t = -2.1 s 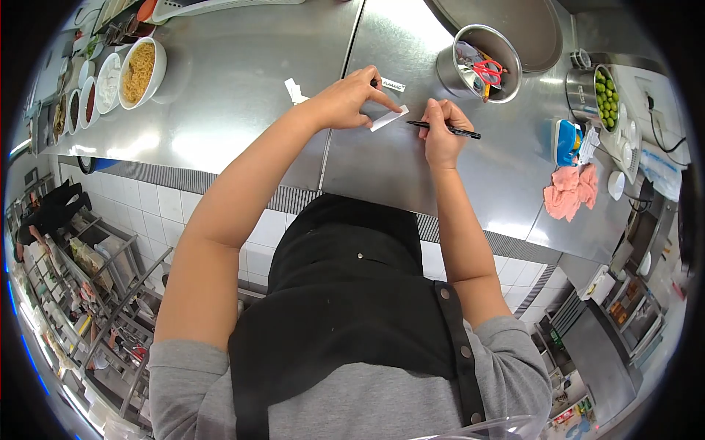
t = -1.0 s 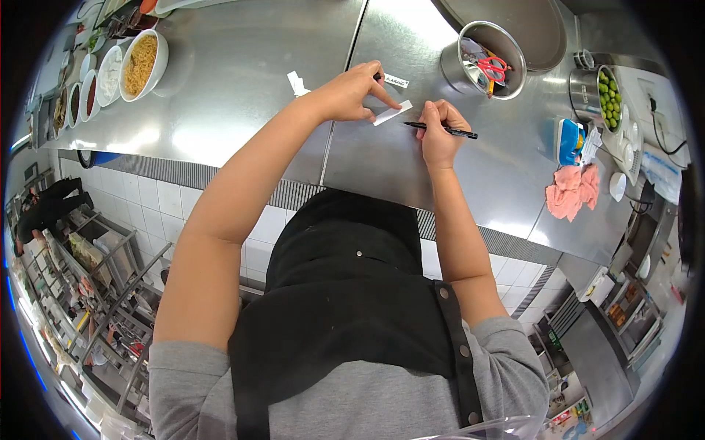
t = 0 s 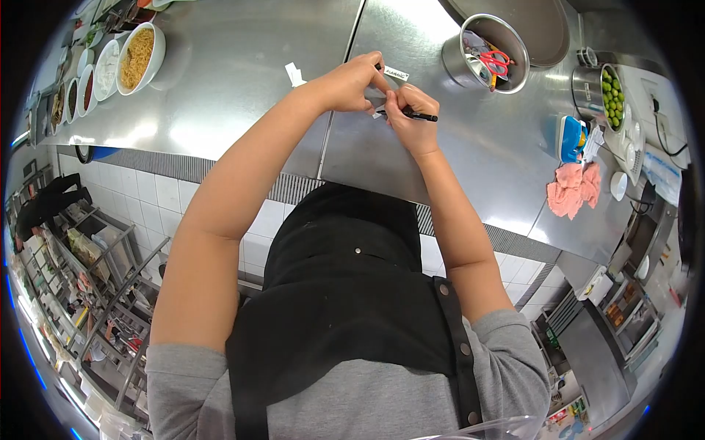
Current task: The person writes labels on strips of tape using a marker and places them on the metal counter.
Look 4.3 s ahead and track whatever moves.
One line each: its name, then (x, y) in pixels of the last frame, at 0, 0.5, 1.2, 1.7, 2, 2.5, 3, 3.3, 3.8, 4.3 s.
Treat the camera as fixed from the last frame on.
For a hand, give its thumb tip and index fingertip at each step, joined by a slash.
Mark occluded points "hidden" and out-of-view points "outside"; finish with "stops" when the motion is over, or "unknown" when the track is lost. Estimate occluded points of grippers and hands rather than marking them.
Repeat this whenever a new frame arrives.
black marker: (408, 113) (408, 114) (416, 114) (412, 112) (411, 111) (410, 113) (414, 113) (413, 113) (419, 112) (426, 108)
right hand: (387, 95)/(403, 109) (389, 94)/(404, 110) (394, 93)/(410, 109) (391, 91)/(406, 105) (391, 92)/(406, 106) (392, 92)/(407, 106) (394, 91)/(410, 107) (396, 90)/(411, 106) (400, 89)/(414, 105) (407, 84)/(421, 103)

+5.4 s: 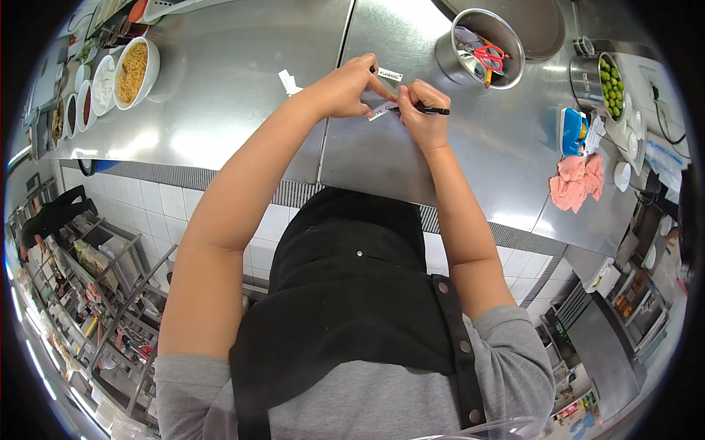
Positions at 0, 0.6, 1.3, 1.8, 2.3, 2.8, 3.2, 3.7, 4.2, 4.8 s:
black marker: (420, 109) (423, 108) (426, 109) (428, 110) (423, 108) (423, 108) (439, 105) (443, 111) (440, 112) (439, 102)
white tape strip with black lettering: (384, 73) (384, 73) (384, 73) (384, 73) (384, 73) (384, 73) (384, 73) (383, 80) (339, 61) (337, 60)
left hand: (366, 115)/(391, 99) (365, 116)/(395, 101) (366, 117)/(396, 98) (366, 117)/(397, 98) (365, 117)/(395, 101) (364, 117)/(395, 99) (368, 117)/(395, 93) (369, 103)/(372, 93) (354, 99)/(353, 92) (382, 109)/(387, 99)

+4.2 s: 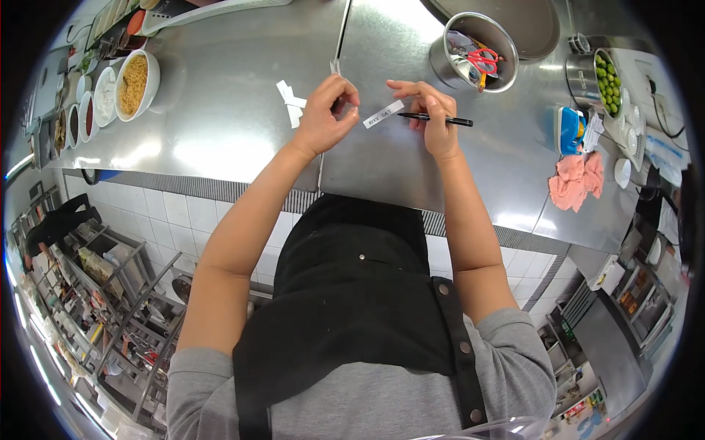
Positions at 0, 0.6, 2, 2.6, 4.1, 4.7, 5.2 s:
black marker: (435, 118) (434, 108) (422, 109) (421, 108) (402, 115) (403, 85) (367, 126)
white tape strip labeled rock salt: (383, 114) (386, 112) (388, 112) (388, 112) (374, 106) (358, 82) (349, 86)
white tape strip: (303, 103) (303, 103) (303, 103) (303, 103) (308, 105) (314, 109) (320, 114)
left hand: (351, 108)/(349, 101) (378, 116)/(383, 107) (383, 113)/(392, 97) (383, 112)/(392, 97) (302, 117)/(301, 99) (307, 113)/(302, 105) (315, 115)/(308, 109)
right hand: (426, 94)/(399, 96) (420, 79)/(418, 103) (402, 88)/(416, 103) (400, 89)/(415, 104) (381, 122)/(380, 107) (386, 87)/(379, 71) (352, 128)/(340, 116)

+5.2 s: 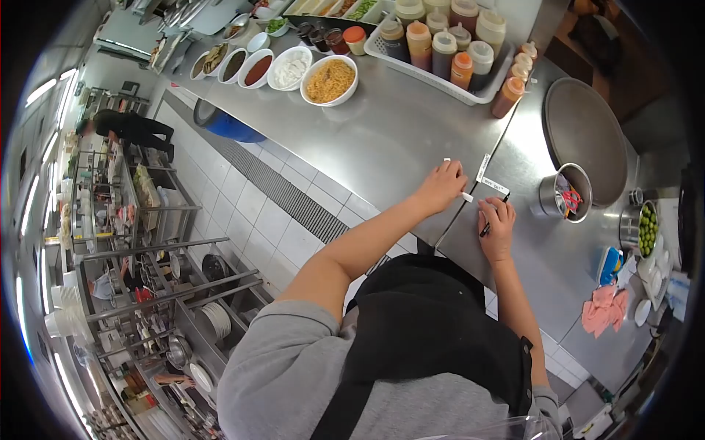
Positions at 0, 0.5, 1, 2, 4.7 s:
black marker: (493, 217) (492, 217) (520, 228) (513, 225) (513, 225)
white tape strip: (464, 195) (479, 210) (493, 220) stops
left hand: (461, 194)/(460, 187) (470, 212)/(471, 205) (485, 222)/(483, 218) (483, 230)/(494, 217) outside
right hand: (482, 214)/(482, 202) (476, 215)/(482, 209) (504, 224)/(511, 224) (502, 222)/(502, 213) (502, 224)/(504, 215)

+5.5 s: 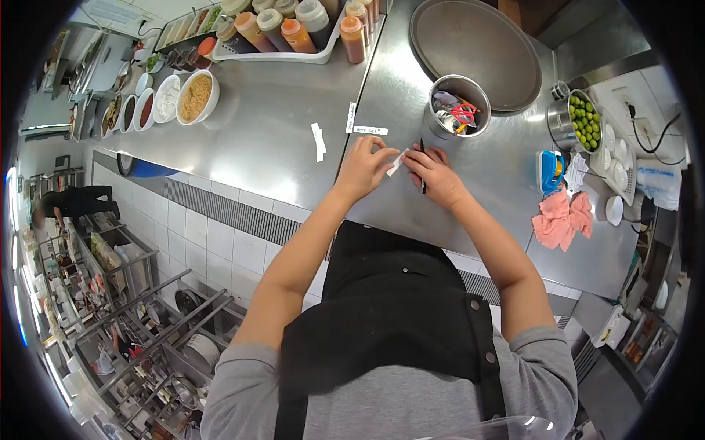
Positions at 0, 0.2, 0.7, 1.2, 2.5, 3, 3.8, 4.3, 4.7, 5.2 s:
black marker: (423, 166) (432, 166) (429, 162) (431, 164) (418, 164) (434, 169) (408, 161) stops
white tape strip: (398, 163) (400, 158) (399, 160) (399, 149) (394, 158) (393, 157) (392, 163) stops
right hand: (415, 174)/(406, 157) (419, 172)/(413, 157) (421, 169)/(413, 150) (419, 167)/(416, 143) (408, 174)/(398, 156) (420, 159)/(420, 157) (389, 151)/(403, 160) stops

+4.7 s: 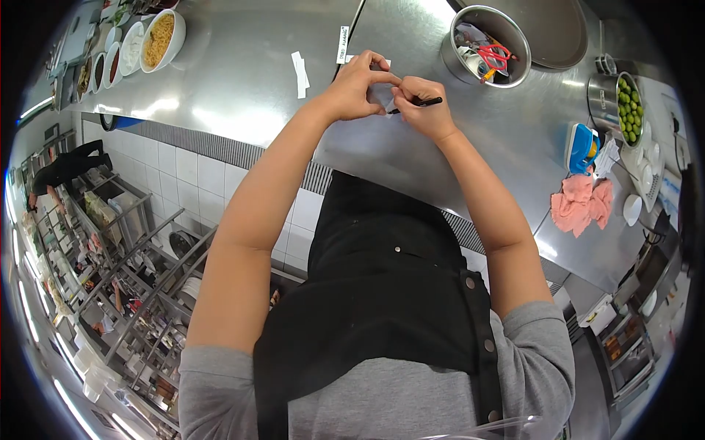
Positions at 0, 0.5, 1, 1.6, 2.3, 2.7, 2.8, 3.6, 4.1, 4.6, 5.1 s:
right hand: (393, 92)/(411, 101) (395, 89)/(414, 99) (396, 87)/(414, 100) (397, 88)/(414, 97) (399, 88)/(415, 97) (399, 88)/(415, 97) (400, 87)/(415, 97) (401, 83)/(418, 95) stops

